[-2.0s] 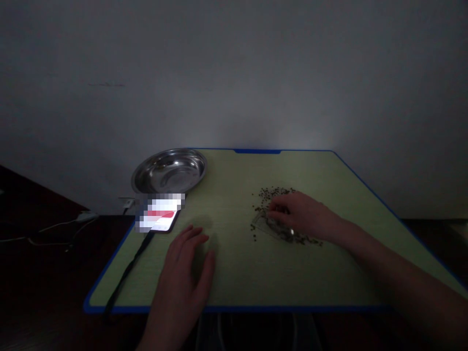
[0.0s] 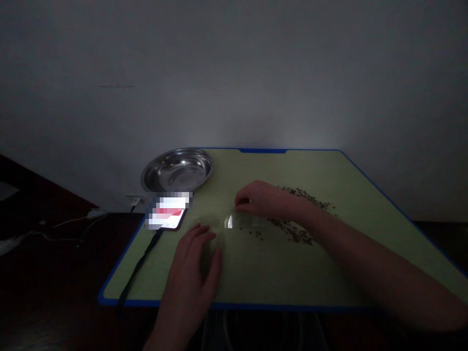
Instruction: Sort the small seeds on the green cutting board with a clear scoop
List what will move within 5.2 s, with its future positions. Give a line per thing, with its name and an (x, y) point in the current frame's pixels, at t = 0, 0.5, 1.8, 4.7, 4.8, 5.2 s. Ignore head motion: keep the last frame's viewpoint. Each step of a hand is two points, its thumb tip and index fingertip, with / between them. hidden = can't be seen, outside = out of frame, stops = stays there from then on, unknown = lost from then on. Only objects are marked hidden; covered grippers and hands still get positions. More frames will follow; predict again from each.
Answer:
clear plastic semicircular scoop: (246, 219) (262, 263) (328, 180) (326, 201) (324, 204) (320, 213)
right hand: (238, 209)/(237, 212) (252, 251)/(250, 254) (325, 171)/(333, 181) (321, 193)/(326, 198) (320, 197)/(324, 201) (313, 205)/(317, 207)

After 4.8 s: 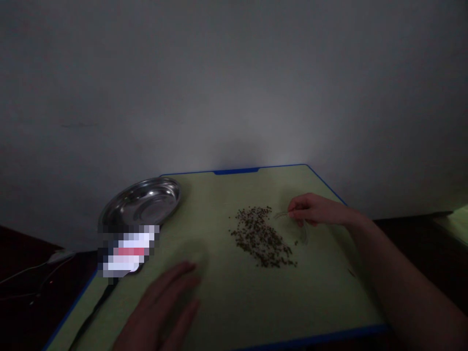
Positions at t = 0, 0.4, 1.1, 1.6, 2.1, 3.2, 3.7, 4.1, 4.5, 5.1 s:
clear plastic semicircular scoop: (292, 223) (288, 234) (280, 251) (277, 264) (269, 269) (285, 290) (278, 269) (271, 266) (254, 280) (251, 335)
left hand: (185, 303)/(191, 274) (189, 285)/(186, 260) (196, 285)/(190, 258) (200, 291)/(191, 258) (200, 290)/(190, 258) (201, 289)/(191, 259) stops
right hand: (287, 217)/(293, 219) (281, 226)/(286, 228) (269, 236)/(275, 239) (266, 247)/(269, 251) (263, 255)/(268, 260) (278, 275)/(285, 279) (267, 253)/(274, 259) (262, 254)/(268, 259) (247, 268)/(250, 272) (241, 322)/(247, 333)

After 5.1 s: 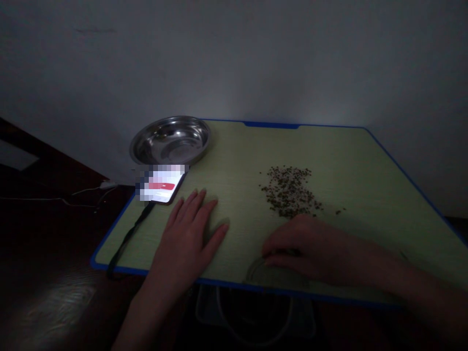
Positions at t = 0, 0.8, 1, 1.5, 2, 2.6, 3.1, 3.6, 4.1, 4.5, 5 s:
clear plastic semicircular scoop: (275, 275) (280, 254) (317, 203) (351, 201) (361, 196) (340, 236) (356, 238) (351, 250) (311, 205) (329, 228) (329, 239)
right hand: (266, 263)/(269, 272) (273, 239)/(272, 245) (307, 186)/(310, 196) (343, 187)/(353, 195) (359, 192)/(371, 196) (339, 231)/(354, 234) (357, 229)/(360, 239) (339, 240)/(338, 253) (307, 199)/(302, 203) (324, 218)/(320, 224) (322, 226)/(321, 235)

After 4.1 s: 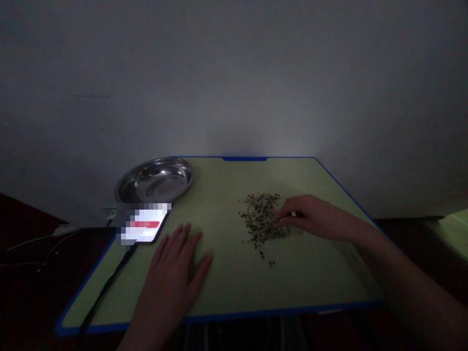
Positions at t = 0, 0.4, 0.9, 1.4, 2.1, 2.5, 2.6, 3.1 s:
clear plastic semicircular scoop: (283, 227) (298, 245) (300, 255) (286, 252) (286, 251) (272, 256) (282, 249) (272, 236)
left hand: (209, 258)/(201, 236) (209, 258)/(201, 236) (209, 258)/(202, 237) (209, 258)/(202, 237) (200, 256)/(204, 239) stops
right hand: (278, 222)/(276, 226) (293, 237)/(292, 243) (293, 244)/(295, 253) (281, 242)/(282, 251) (280, 241)/(283, 250) (268, 244)/(270, 252) (276, 241)/(277, 248) (266, 228)/(269, 234)

